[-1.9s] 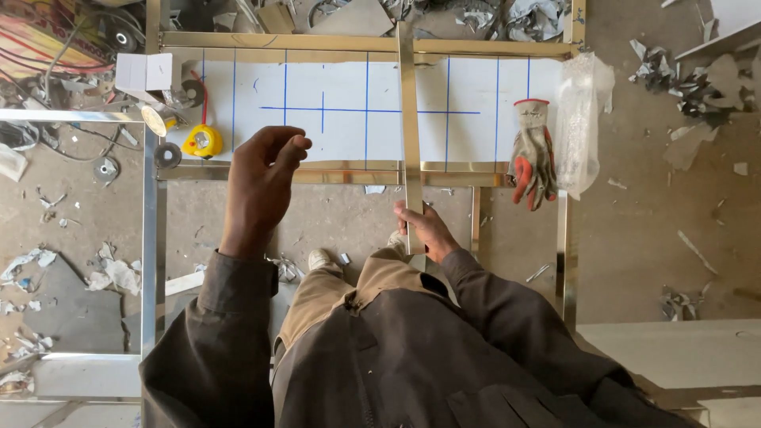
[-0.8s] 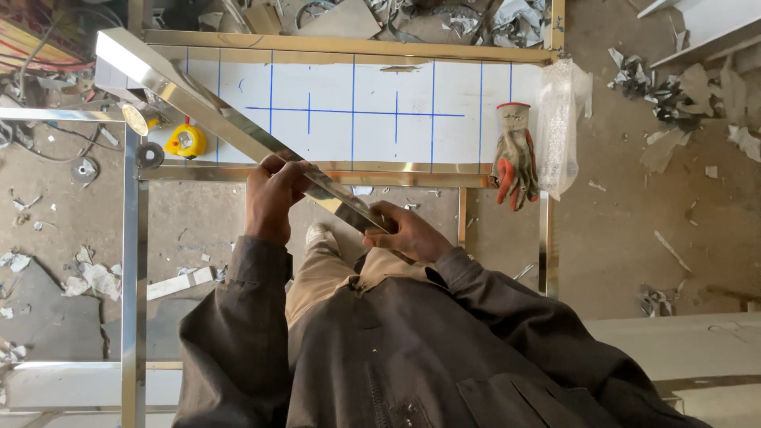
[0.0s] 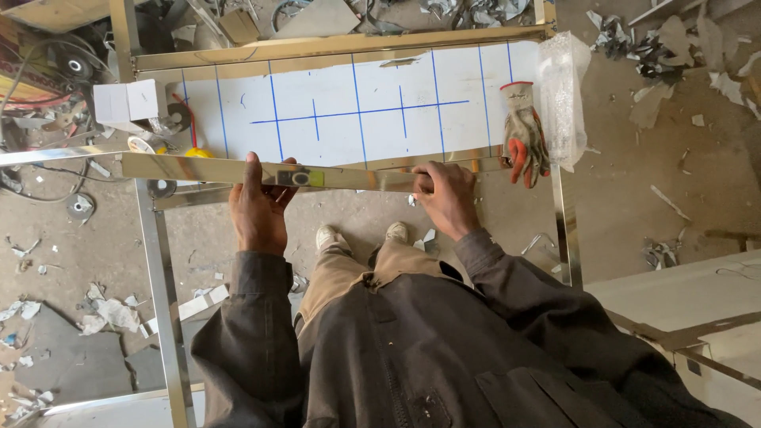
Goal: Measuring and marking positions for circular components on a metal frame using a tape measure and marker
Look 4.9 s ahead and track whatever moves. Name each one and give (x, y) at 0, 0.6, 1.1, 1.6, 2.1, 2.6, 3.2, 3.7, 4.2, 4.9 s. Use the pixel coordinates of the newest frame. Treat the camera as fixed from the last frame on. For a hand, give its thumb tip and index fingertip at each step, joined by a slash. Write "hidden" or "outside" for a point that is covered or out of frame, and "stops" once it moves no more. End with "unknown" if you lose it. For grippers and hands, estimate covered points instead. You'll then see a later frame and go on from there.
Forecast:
shiny square metal tube: (279, 175) (283, 183) (286, 185) (286, 192) (271, 192) (283, 178) (279, 175) (281, 147) (249, 134) (263, 137)
left hand: (252, 154)/(267, 165) (252, 161)/(265, 177) (243, 169)/(260, 183) (245, 175)/(264, 189) (242, 173)/(264, 183) (280, 167)/(280, 181) (291, 173)/(284, 170) (335, 170)/(320, 177) (259, 143)/(240, 138) (234, 134)/(235, 140)
right hand: (418, 198)/(416, 173) (416, 211)/(412, 184) (433, 200)/(424, 172) (437, 202)/(417, 180) (391, 212)/(387, 197) (389, 231)/(383, 198) (387, 229)/(383, 199) (363, 240)/(364, 205) (387, 242)/(382, 227) (359, 243)/(355, 231)

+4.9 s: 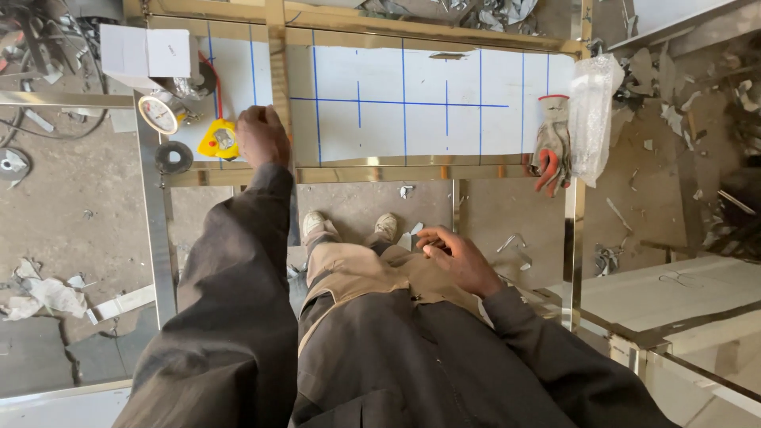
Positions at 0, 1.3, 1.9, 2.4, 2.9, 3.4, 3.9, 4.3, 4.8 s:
shiny square metal tube: (282, 113) (283, 85) stops
yellow tape measure: (220, 140) (220, 140) (220, 140) (220, 140) (220, 199) (233, 281) (194, 281) (192, 248) (232, 229)
dark grey ring disc: (203, 78) (203, 78) (203, 78) (203, 78) (203, 78) (203, 78) (203, 78) (203, 78) (223, 85)
left hand: (271, 109)/(268, 115) (202, 158)/(169, 152) (189, 167)/(183, 173) (214, 148)/(195, 140) (240, 201)/(203, 186) (232, 282)/(228, 268) (195, 284)/(185, 268) (190, 249)/(179, 231) (234, 229)/(226, 212)
right hand: (428, 247)/(418, 233) (471, 321)/(462, 301) (470, 310)/(456, 303) (383, 245)/(382, 245) (296, 301)/(299, 306) (310, 247)/(309, 251) (250, 301)/(251, 301) (238, 112)/(225, 113) (222, 109)/(215, 58)

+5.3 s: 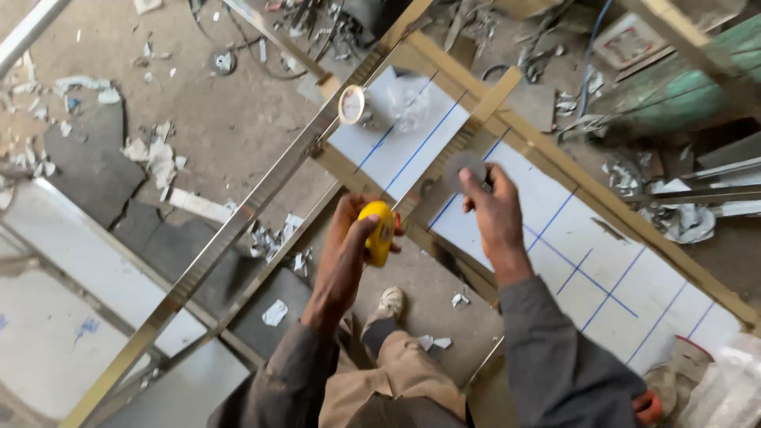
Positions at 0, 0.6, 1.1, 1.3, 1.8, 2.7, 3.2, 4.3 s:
yellow tape measure: (377, 232) (374, 203) (442, 211) (514, 232) (472, 290) (511, 427) outside outside
dark grey ring disc: (465, 172) (414, 146) (448, 136) (454, 179) (511, 230) (504, 163) (494, 178) (520, 203)
left hand: (376, 213)/(379, 200) (420, 148)/(421, 159) (427, 136)/(445, 152) (450, 173)/(465, 198) (499, 237)/(450, 278) (486, 164)/(500, 175) (480, 170)/(498, 178) (498, 187)/(516, 204)
right hand: (466, 171)/(466, 173) (404, 153)/(436, 117) (479, 198)/(455, 185) (577, 251)/(554, 202) (465, 264)/(474, 245) (522, 367)/(499, 354) (545, 373)/(527, 355) outside/(596, 405)

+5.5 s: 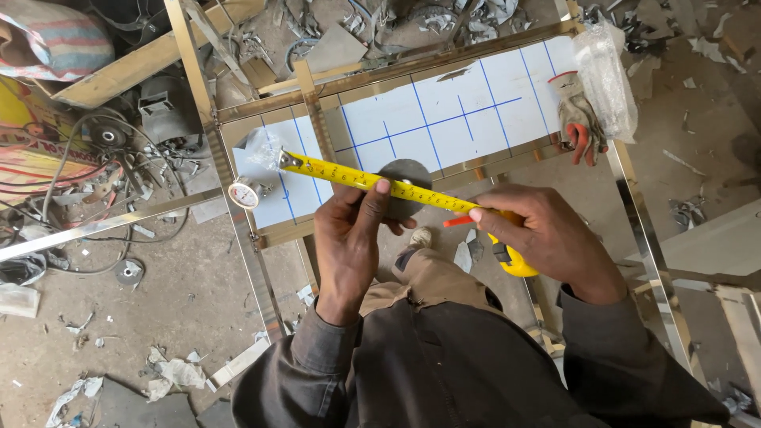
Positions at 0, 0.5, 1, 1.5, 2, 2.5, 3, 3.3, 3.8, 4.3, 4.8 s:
yellow tape measure: (515, 253) (566, 247) (569, 250) (568, 251) (562, 247) (559, 243) (559, 239) (559, 239) (558, 239) (563, 243) (566, 246)
dark grey ring disc: (404, 188) (352, 173) (368, 179) (369, 179) (365, 177) (362, 172) (362, 170) (362, 170) (362, 172) (366, 175) (370, 178)
left hand: (388, 183)/(401, 188) (306, 166)/(343, 182) (316, 173)/(353, 185) (317, 171)/(361, 174) (314, 170)/(358, 175) (312, 163)/(356, 169) (312, 160)/(352, 171) (312, 162)/(352, 170) (312, 162)/(352, 170) (316, 167)/(358, 177) (324, 169)/(362, 177)
right hand: (478, 217)/(467, 224) (537, 210)/(520, 215) (539, 212)/(549, 229) (537, 213)/(540, 226) (533, 210)/(535, 223) (530, 207)/(519, 211) (529, 202)/(526, 215) (528, 202)/(527, 215) (528, 204)/(525, 213) (534, 206)/(521, 212) (537, 211)/(522, 212)

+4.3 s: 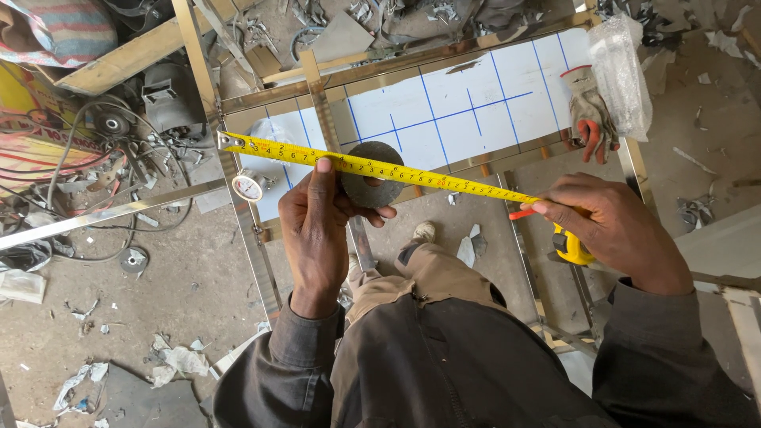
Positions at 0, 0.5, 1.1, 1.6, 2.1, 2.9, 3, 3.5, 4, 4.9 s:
yellow tape measure: (573, 246) (575, 249) (579, 254) (561, 262) (533, 273) (439, 193) (420, 191) (374, 173) (382, 167) (382, 167)
dark grey ring disc: (373, 174) (376, 176) (384, 182) (376, 188) (292, 88) (363, 158) (361, 154) (322, 160) (244, 176) (453, 116)
left hand: (323, 165)/(365, 176) (330, 168)/(369, 175) (342, 176)/(380, 180) (349, 176)/(383, 192) (260, 87)/(283, 96) (348, 143)/(368, 153) (348, 140)/(364, 147) (327, 158)/(318, 141) (239, 184)/(237, 161) (464, 114)/(471, 95)
right hand: (544, 207)/(531, 213) (548, 212)/(532, 213) (553, 217)/(547, 227) (545, 215)/(519, 230) (498, 239)/(484, 241) (456, 155)/(440, 164) (438, 156)/(424, 172) (376, 140)/(385, 149) (392, 162)/(391, 161) (475, 305)/(464, 299)

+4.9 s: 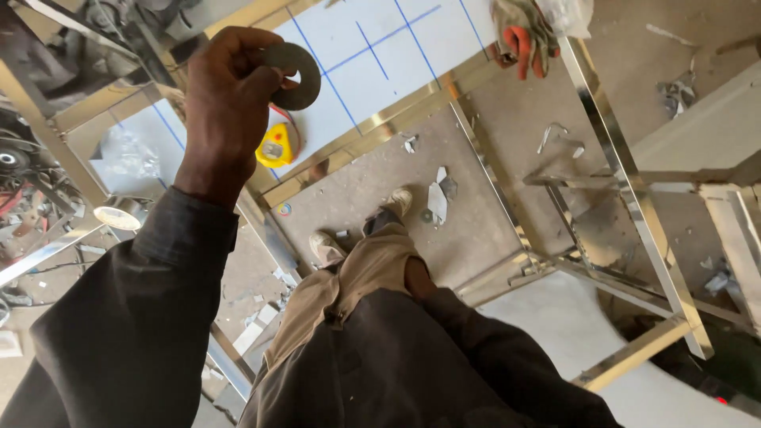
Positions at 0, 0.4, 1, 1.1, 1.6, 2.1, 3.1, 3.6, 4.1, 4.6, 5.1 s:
dark grey ring disc: (289, 76) (372, 54) (399, 41) (399, 40) (399, 40) (399, 40) (399, 40) (399, 40) (399, 40) (385, 54) (373, 48)
black and blue marker: hidden (487, 230) (507, 20) (491, 7) (439, 32) (407, 39) (433, 21) (452, 36) (446, 18) (414, 33) (409, 22)
blue marker cap: hidden hidden (487, 11) outside (422, 15) (403, 28) (383, 36) (410, 47) (442, 49) (418, 64) (418, 51)
left hand: (277, 78)/(280, 45) (373, 49)/(366, 39) (396, 30)/(388, 25) (412, 14)/(387, 19) (437, 3)/(448, 9) (404, 6)/(417, 18) (383, 29)/(383, 35) (415, 38)/(413, 36) (383, 49)/(371, 38) (391, 55)/(365, 31) (378, 49)/(362, 29)
right hand: (413, 282)/(402, 277) (505, 232)/(493, 232) (532, 22)/(524, 22) (516, 10)/(508, 7) (445, 37)/(425, 45) (409, 66)/(417, 80) (429, 16)/(421, 20) (451, 30)/(445, 34) (434, 6)/(427, 12) (401, 26)/(393, 18) (395, 16)/(390, 28)

